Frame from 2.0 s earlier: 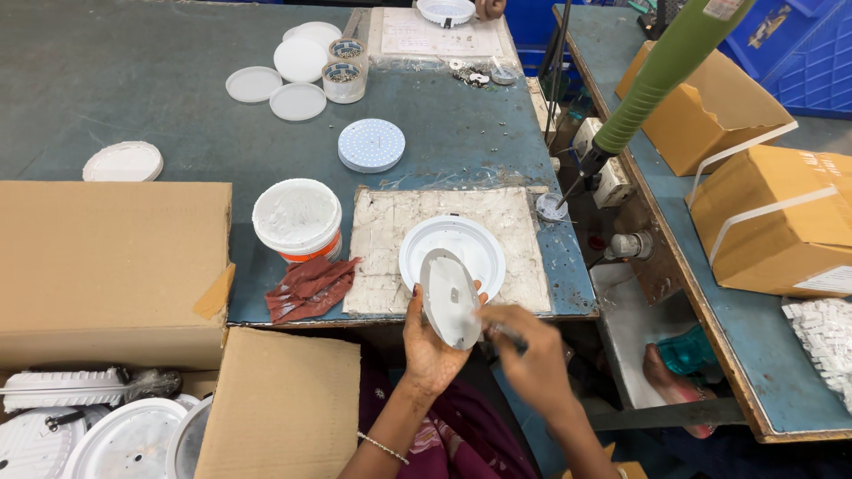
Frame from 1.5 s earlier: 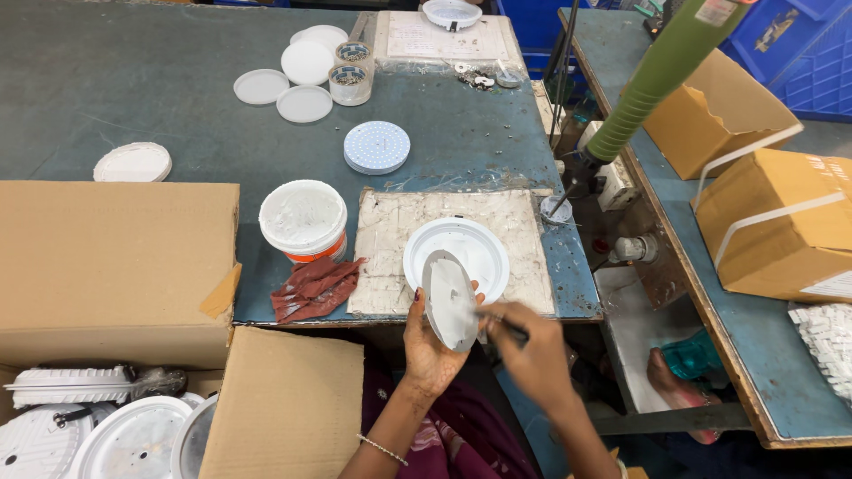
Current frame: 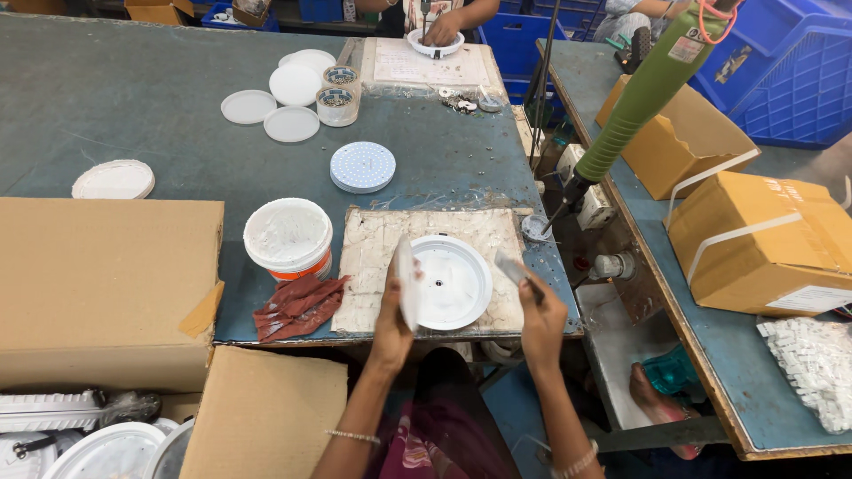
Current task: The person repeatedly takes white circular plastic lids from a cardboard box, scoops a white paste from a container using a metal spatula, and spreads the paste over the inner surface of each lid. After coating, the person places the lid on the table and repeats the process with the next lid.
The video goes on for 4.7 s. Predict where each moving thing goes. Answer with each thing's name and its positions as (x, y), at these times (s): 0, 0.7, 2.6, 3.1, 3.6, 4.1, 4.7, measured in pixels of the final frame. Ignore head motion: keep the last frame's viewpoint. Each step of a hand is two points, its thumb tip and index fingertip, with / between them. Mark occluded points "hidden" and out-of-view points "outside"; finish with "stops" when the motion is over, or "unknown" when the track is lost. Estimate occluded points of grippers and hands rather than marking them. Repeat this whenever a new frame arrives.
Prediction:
metal spatula: (519, 275) (524, 256) hidden hidden hidden (526, 245) (522, 251)
round LED plate: (407, 283) (421, 118) stops
white round lid housing: (442, 282) (444, 275) hidden hidden (422, 119) stops
white round lid housing with dark grey centre: (172, 455) (172, 455) (172, 455) (172, 469) outside (243, 339) (343, 336)
left hand: (400, 282)/(404, 248) (425, 283)/(392, 246) (158, 465)/outside (185, 449)/(178, 445) (2, 425)/(31, 422) (221, 340)/(244, 322) (318, 349)/(326, 313)
right hand: (523, 281)/(519, 264) (534, 260)/(528, 250) unknown

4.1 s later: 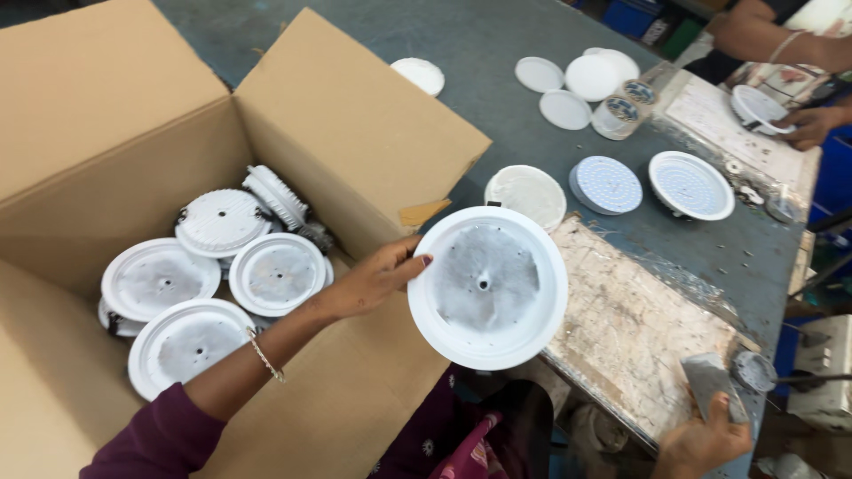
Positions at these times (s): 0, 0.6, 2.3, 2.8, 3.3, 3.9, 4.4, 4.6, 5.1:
metal spatula: (714, 386) (704, 388) hidden hidden hidden (733, 413) (702, 394) stops
white round lid housing with dark grey centre: (486, 286) (549, 350) (304, 315) stops
white round lid housing: (273, 198) (273, 198) (273, 198) (277, 194) (286, 208) (385, 242) (595, 352) (609, 339) (609, 331)
left hand: (430, 258)/(445, 255) (495, 328)/(513, 301) (306, 274)/(310, 261) (289, 188)/(293, 187) (290, 209)/(298, 204) (350, 201)/(352, 196) (576, 296)/(577, 292) (598, 290)/(603, 288) (581, 272)/(596, 284)

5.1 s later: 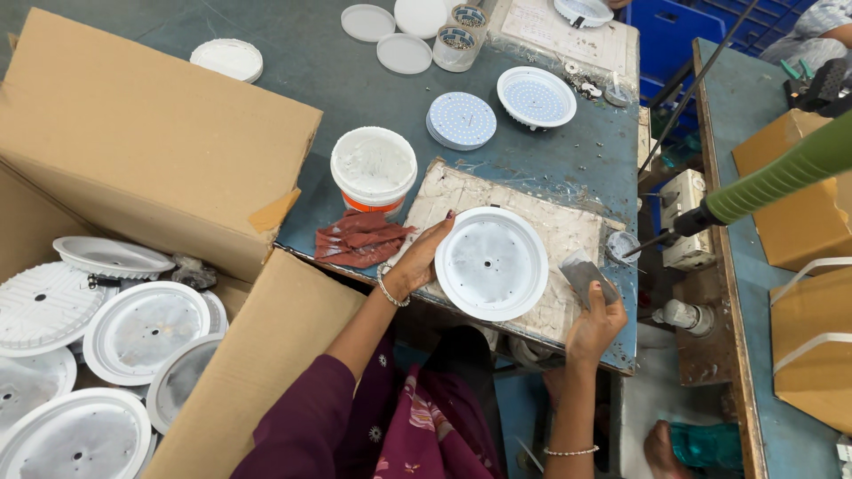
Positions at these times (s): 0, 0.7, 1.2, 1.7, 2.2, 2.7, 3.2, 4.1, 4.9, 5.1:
metal spatula: (588, 283) (430, 143) (361, 168) (363, 176) (369, 179) (382, 151) (375, 170) (373, 193) (375, 189) (384, 162)
white round lid housing: (490, 263) (476, 262) (468, 260) (467, 259) (471, 262) stops
white and orange paste tub: (373, 172) (373, 172) (373, 172) (373, 172) (373, 172) (373, 172) (373, 172) (373, 172) (361, 186) (366, 177)
left hand: (451, 217)/(471, 222) (452, 229)/(463, 217) (447, 230)/(461, 217) (446, 228)/(461, 215) (448, 229)/(462, 218) (449, 230)/(463, 219) (448, 229)/(462, 218) (454, 229)/(468, 218) (365, 236)/(323, 203) (371, 229)/(327, 200)
right hand: (596, 284)/(595, 275) (445, 156)/(440, 142) (366, 169)/(352, 170) (367, 184)/(359, 183) (373, 188)/(364, 190) (379, 147)/(375, 143) (374, 170)/(373, 167) (375, 191)/(359, 190) (379, 186)/(361, 186) (386, 158)/(371, 155)

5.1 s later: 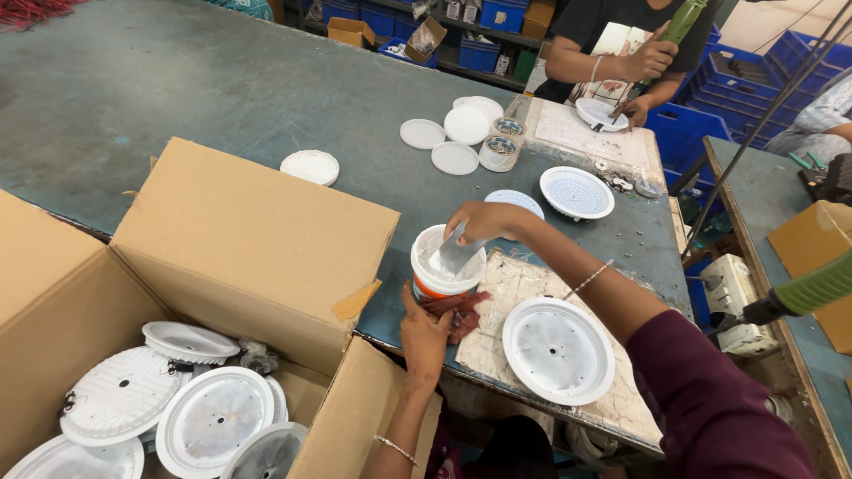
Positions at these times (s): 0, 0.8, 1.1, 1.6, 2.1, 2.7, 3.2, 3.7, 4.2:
metal spatula: (459, 250) (526, 250) (593, 322) (562, 337) (567, 355) (578, 312) (534, 325) (570, 374) (571, 348)
left hand: (449, 313)/(408, 286) (521, 325)/(507, 325) (518, 316)/(510, 331) (515, 316)/(509, 333) stops
right hand: (462, 247)/(446, 244) (539, 258)/(527, 245) (601, 333)/(589, 307) (570, 371)/(559, 341) (564, 386)/(562, 366) (574, 317)/(579, 332) (540, 333)/(537, 325) (596, 383)/(558, 377) (596, 361)/(577, 350)

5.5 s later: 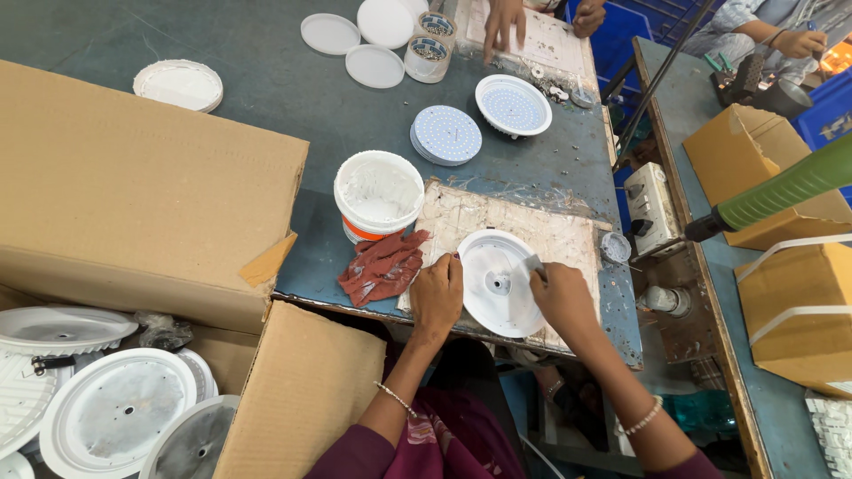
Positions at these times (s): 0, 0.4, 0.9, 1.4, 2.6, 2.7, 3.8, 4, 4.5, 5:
metal spatula: (537, 269) (483, 264) (495, 259) (507, 284) (537, 306) (529, 286) (548, 318) (546, 264) (527, 283) (497, 266)
left hand: (456, 259)/(456, 271) (456, 261)/(455, 269) (457, 260)/(455, 266) (456, 263)/(453, 266) (456, 261)/(454, 267) (456, 260)/(455, 268) (453, 261)/(455, 270) (454, 261)/(454, 270) (453, 261)/(453, 269) (438, 267)/(420, 261)
right hand: (530, 275)/(537, 279) (482, 267)/(487, 267) (495, 263)/(493, 257) (526, 292)/(507, 283) (542, 310)/(521, 297) (541, 298)/(525, 280) (544, 319)/(525, 313) (542, 274)/(530, 262) (529, 292)/(527, 281) (504, 276)/(499, 267)

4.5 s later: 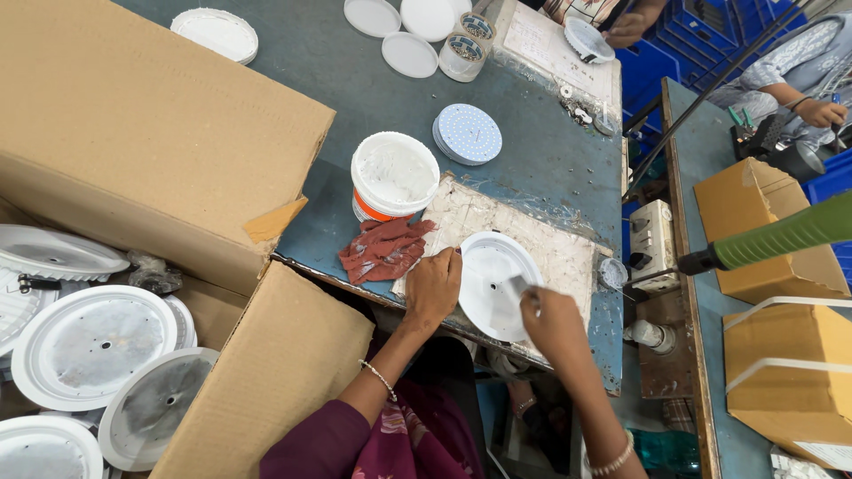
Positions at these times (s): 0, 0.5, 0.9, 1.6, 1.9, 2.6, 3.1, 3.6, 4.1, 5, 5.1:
metal spatula: (523, 290) (498, 267) (533, 216) (453, 212) (425, 232) (432, 190) (472, 175) (545, 262) (546, 279) (561, 303) (548, 311)
white and orange paste tub: (394, 178) (394, 178) (393, 183) (423, 217) (423, 217) (408, 194) (402, 183) stops
round LED plate: (469, 132) (469, 132) (469, 132) (469, 132) (469, 132) (469, 132) (469, 132) (469, 132) (472, 130) (527, 292) (522, 294)
left hand: (457, 255)/(454, 263) (441, 257)/(425, 248) (401, 234)/(343, 163) (414, 245)/(392, 186) (416, 246)/(393, 187) (421, 239)/(378, 171) (406, 239)/(366, 176) (539, 126)/(494, 84) (517, 137)/(470, 83) (500, 285)/(538, 265) (496, 293)/(531, 274)
right hand: (524, 299)/(523, 289) (503, 279)/(500, 269) (536, 227)/(538, 221) (464, 218)/(459, 207) (432, 236)/(423, 220) (431, 198)/(447, 179) (473, 183)/(483, 172) (542, 270)/(539, 251) (546, 286)/(541, 271) (566, 301)/(569, 271) (554, 335)/(558, 297)

